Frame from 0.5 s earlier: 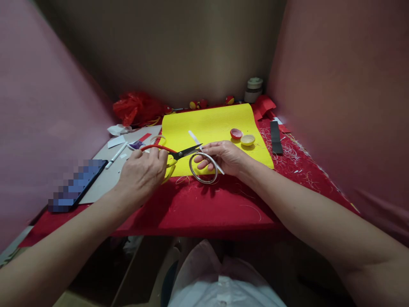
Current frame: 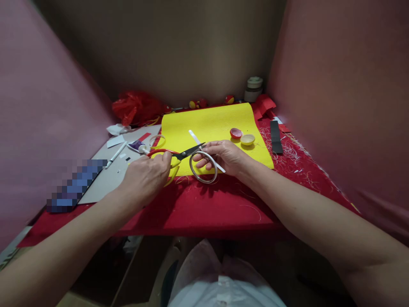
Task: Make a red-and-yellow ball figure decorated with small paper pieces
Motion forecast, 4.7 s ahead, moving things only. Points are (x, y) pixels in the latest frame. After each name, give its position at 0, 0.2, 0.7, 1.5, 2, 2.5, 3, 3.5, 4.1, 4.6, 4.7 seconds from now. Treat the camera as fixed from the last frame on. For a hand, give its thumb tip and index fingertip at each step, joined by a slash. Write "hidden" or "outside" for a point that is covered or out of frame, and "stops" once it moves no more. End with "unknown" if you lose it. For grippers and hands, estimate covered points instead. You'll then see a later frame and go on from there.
red-and-yellow handled scissors: (175, 158) (174, 158) (157, 158) (152, 161) stops
thin white tape roll: (204, 167) (202, 166) (203, 163) (184, 164) (188, 166) stops
narrow red strip with white tape backing: (207, 152) (208, 152) (211, 149) (212, 148) (207, 150) (202, 151) (203, 151) (203, 153) (211, 163) (213, 170) (213, 170)
left hand: (162, 164)/(163, 165) (158, 166)/(160, 165) (156, 164)/(154, 167) (187, 170)/(183, 174) (205, 144)/(201, 147) (200, 144)/(195, 147) (203, 147)/(198, 150) (204, 149)/(199, 153) (197, 145)/(198, 146) (200, 150)/(202, 153) (200, 150)/(202, 155)

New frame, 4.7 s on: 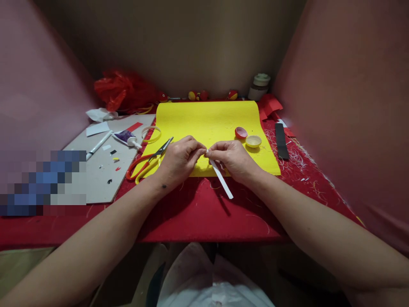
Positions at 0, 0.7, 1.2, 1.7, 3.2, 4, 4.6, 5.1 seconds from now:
narrow red strip with white tape backing: (219, 173) (219, 167) (219, 164) (208, 154) (214, 161) (213, 162) (207, 150) (206, 150)
left hand: (204, 149)/(205, 155) (192, 147)/(188, 155) (212, 154)/(205, 160) (202, 147)/(196, 154) (203, 152)/(202, 155) (202, 151)/(203, 157) (200, 145)/(194, 152) (202, 145)/(199, 152)
right hand: (205, 154)/(211, 160) (204, 154)/(209, 155) (206, 154)/(210, 146) (207, 154)/(208, 153) stops

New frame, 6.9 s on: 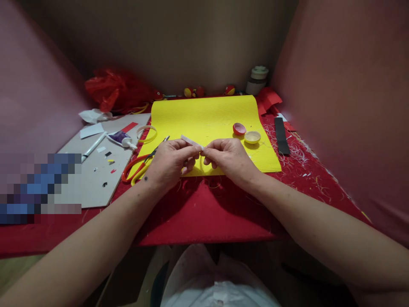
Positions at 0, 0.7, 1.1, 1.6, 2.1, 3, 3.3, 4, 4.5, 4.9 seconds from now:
narrow red strip with white tape backing: (196, 146) (196, 146) (196, 147) (195, 141) (189, 135) (186, 138) (171, 134) (176, 139) stops
left hand: (202, 149)/(198, 159) (203, 150)/(196, 160) (197, 150)/(196, 152) (182, 138)/(180, 140) (173, 133)/(173, 136) (202, 143)/(196, 152) (195, 138)/(194, 149) (204, 145)/(201, 159) (205, 147)/(201, 160) (202, 144)/(198, 156)
right hand: (202, 151)/(203, 161) (205, 154)/(205, 162) (206, 153)/(206, 160) (193, 205)/(201, 210) (217, 124)/(217, 132) (202, 148)/(207, 154) (210, 137)/(211, 145) (202, 147)/(207, 156) (204, 148)/(207, 158) (208, 146)/(208, 155)

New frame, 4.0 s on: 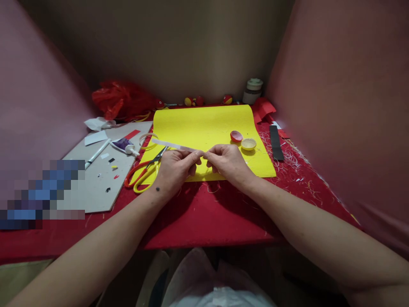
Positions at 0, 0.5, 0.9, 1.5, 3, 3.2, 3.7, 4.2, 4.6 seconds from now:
left hand: (204, 152)/(201, 165) (204, 154)/(201, 166) (202, 151)/(198, 163) (195, 147)/(192, 154) (203, 157)/(203, 161) (202, 156)/(202, 162) stops

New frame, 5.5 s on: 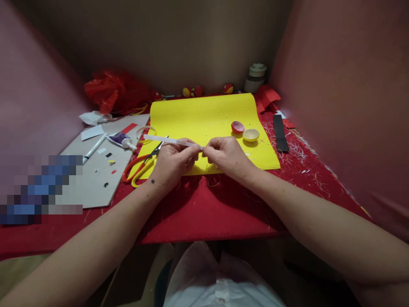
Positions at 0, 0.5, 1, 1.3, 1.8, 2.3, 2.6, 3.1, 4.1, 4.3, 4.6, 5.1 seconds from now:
narrow red strip with white tape backing: (173, 142) (174, 141) (173, 141) (173, 141) (173, 140) (173, 137) (166, 134) (170, 135) (173, 138) (181, 142) (176, 158) (196, 144)
short white tape scrap: hidden hidden hidden hidden hidden hidden (197, 161) (202, 219) stops
left hand: (202, 148)/(198, 157) (202, 149)/(198, 158) (201, 148)/(199, 156) (202, 148)/(199, 157) (201, 148)/(197, 157) (195, 144)/(191, 152) (188, 138)/(185, 144) (191, 138)/(188, 146) (200, 149)/(200, 149) (194, 138)/(196, 144) (191, 148)/(193, 159) (194, 156)/(198, 161)
right hand: (204, 149)/(206, 159) (204, 150)/(206, 160) (206, 151)/(205, 156) (202, 149)/(205, 157) (207, 150)/(207, 157) (209, 148)/(209, 154) (205, 168)/(205, 175) (201, 147)/(205, 149) (206, 144)/(210, 147) (207, 145)/(211, 147) (210, 150)/(213, 150) (225, 137)/(222, 132)

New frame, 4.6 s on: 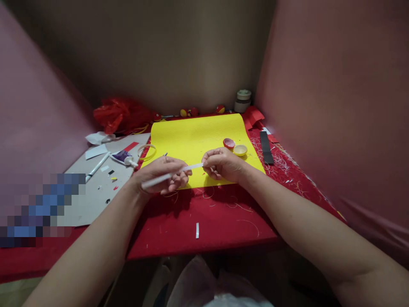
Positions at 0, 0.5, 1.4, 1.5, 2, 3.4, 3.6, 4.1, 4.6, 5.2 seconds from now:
narrow red strip with white tape backing: (174, 174) (192, 160) (196, 166) (199, 161) (202, 162) (208, 180) (209, 180) (196, 171) (185, 154) (189, 161)
yellow half-ball shell: (240, 150) (240, 150) (240, 150) (240, 150) (239, 150) (249, 137) (249, 137) (248, 139) (231, 161) hidden
left hand: (186, 164)/(189, 174) (190, 172)/(193, 176) (196, 169)/(196, 171) (198, 166)/(197, 169) (200, 160)/(199, 166) (214, 150)/(213, 149) (220, 170)/(213, 171) (203, 161)/(200, 163) (184, 151)/(181, 153) (187, 155)/(184, 159)
right hand: (203, 166)/(206, 165) (215, 154)/(213, 150) (232, 129)/(226, 128) (242, 125)/(239, 121) (237, 156)/(235, 137) (245, 144)/(247, 132) (245, 143)/(247, 131) (242, 147)/(241, 136) (230, 170)/(225, 156) (199, 182)/(202, 187)

